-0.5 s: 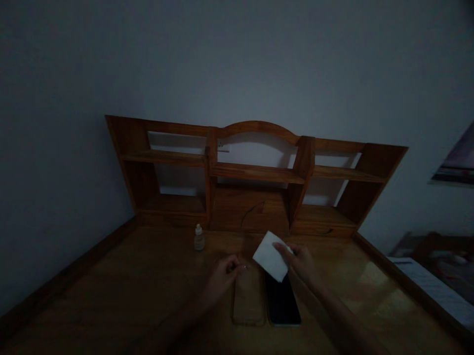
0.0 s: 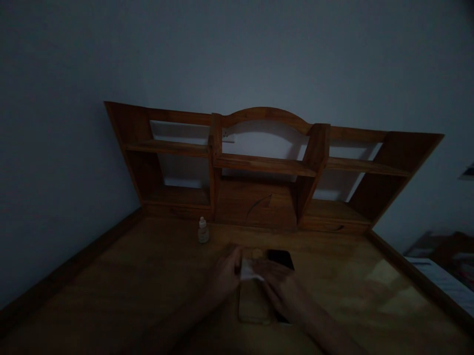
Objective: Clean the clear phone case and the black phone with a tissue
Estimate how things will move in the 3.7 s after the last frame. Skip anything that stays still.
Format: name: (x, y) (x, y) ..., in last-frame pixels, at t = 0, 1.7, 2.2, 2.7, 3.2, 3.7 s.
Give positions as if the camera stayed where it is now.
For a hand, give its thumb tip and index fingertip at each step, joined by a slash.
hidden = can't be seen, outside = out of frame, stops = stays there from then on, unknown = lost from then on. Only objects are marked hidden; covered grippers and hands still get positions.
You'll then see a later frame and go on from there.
white tissue: (250, 269) (258, 271) (261, 265) stops
clear phone case: (254, 291) hidden (262, 279) (260, 281) stops
right hand: (268, 282)/(253, 267) (271, 289)/(256, 262) (275, 286)/(260, 257) (280, 281)/(263, 253) (277, 283)/(264, 251) (277, 282)/(266, 251)

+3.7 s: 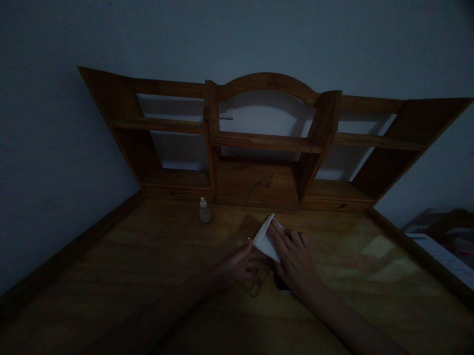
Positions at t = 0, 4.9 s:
white tissue: (267, 240) (244, 272)
clear phone case: (262, 257) (252, 240)
left hand: (250, 237)/(269, 262) (246, 227)/(264, 234)
right hand: (278, 255)/(268, 227) (256, 284)/(233, 271)

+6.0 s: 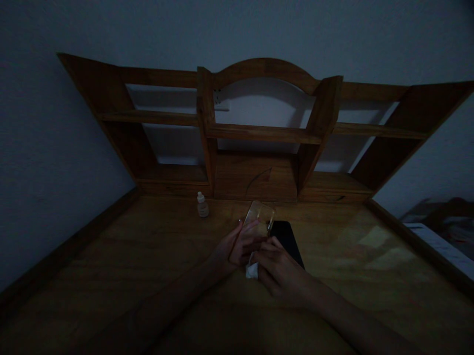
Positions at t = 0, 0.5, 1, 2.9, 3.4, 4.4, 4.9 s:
white tissue: (252, 267) (248, 272) (250, 273) (255, 278) (257, 283) (275, 220) (267, 237)
right hand: (260, 270)/(249, 270) (261, 283)/(246, 281) (260, 276)/(249, 274) (262, 279)/(257, 280) (259, 278)/(255, 277) (282, 236)/(270, 220) (273, 245)/(264, 236)

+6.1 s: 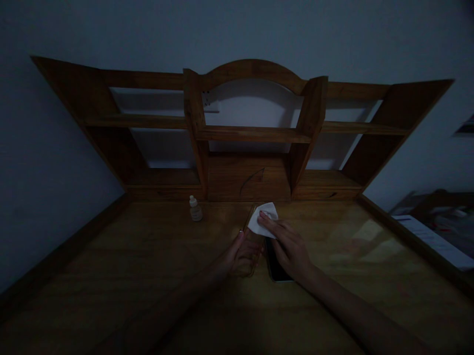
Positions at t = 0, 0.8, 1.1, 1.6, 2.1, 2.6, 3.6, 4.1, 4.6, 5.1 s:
white tissue: (264, 220) (258, 219) (257, 221) (255, 223) (255, 231) (259, 226) (264, 228) (265, 221) (258, 229) (259, 230)
left hand: (243, 229)/(258, 237) (241, 228)/(256, 236) (241, 225)/(258, 247) (240, 225)/(257, 245) (236, 225)/(247, 223) (236, 224)/(248, 223) (248, 232)/(260, 227) (244, 230)/(254, 225) (234, 223)/(246, 220) (235, 222)/(249, 224)
right hand: (275, 238)/(261, 220) (271, 240)/(255, 223) (266, 242)/(251, 225) (268, 244)/(252, 227) (266, 244)/(252, 236) (270, 241)/(256, 230) (269, 236)/(262, 234) (275, 235)/(269, 229) (262, 248)/(251, 236) (264, 247)/(250, 233)

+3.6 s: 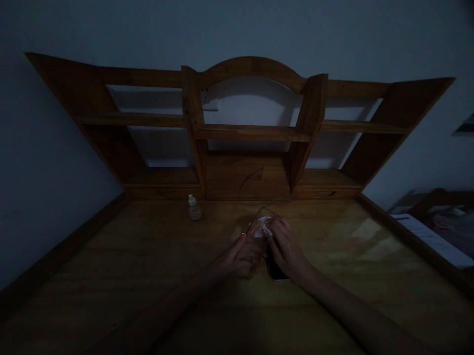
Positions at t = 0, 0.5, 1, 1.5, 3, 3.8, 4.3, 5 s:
white tissue: (263, 227) (264, 220) (257, 228) (258, 229) (256, 230) (257, 236) (251, 248) (253, 266)
clear phone case: (256, 244) (253, 243) (243, 238) stops
left hand: (247, 231)/(259, 226) (243, 229)/(253, 224) (233, 222)/(245, 219) (234, 222)/(248, 223) (234, 222)/(246, 221) (238, 224)/(248, 219) unknown
right hand: (268, 235)/(261, 233) (274, 234)/(268, 228) (262, 247)/(250, 235) (263, 246)/(249, 232) (265, 245)/(251, 228) (270, 247)/(253, 231) (265, 260)/(244, 246) (268, 269)/(246, 269)

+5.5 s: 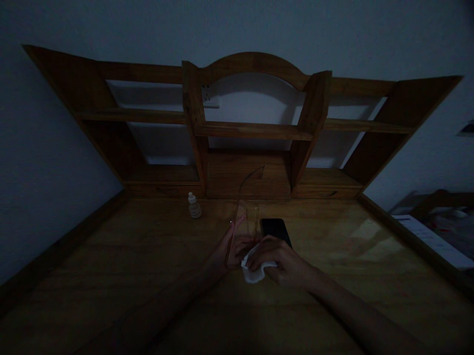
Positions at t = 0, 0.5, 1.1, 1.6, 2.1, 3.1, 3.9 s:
white tissue: (253, 266) (257, 271) (258, 253) (261, 237) (264, 229) (263, 231) (269, 234)
clear phone case: (242, 237) (243, 237) (245, 238) (245, 242) (244, 247) (247, 255) (249, 254)
right hand: (262, 267)/(251, 275) (259, 269)/(250, 272) (262, 257)/(249, 253) (263, 243)/(253, 237) (274, 235)/(262, 224) (275, 239)/(262, 221) (272, 236)/(268, 236)

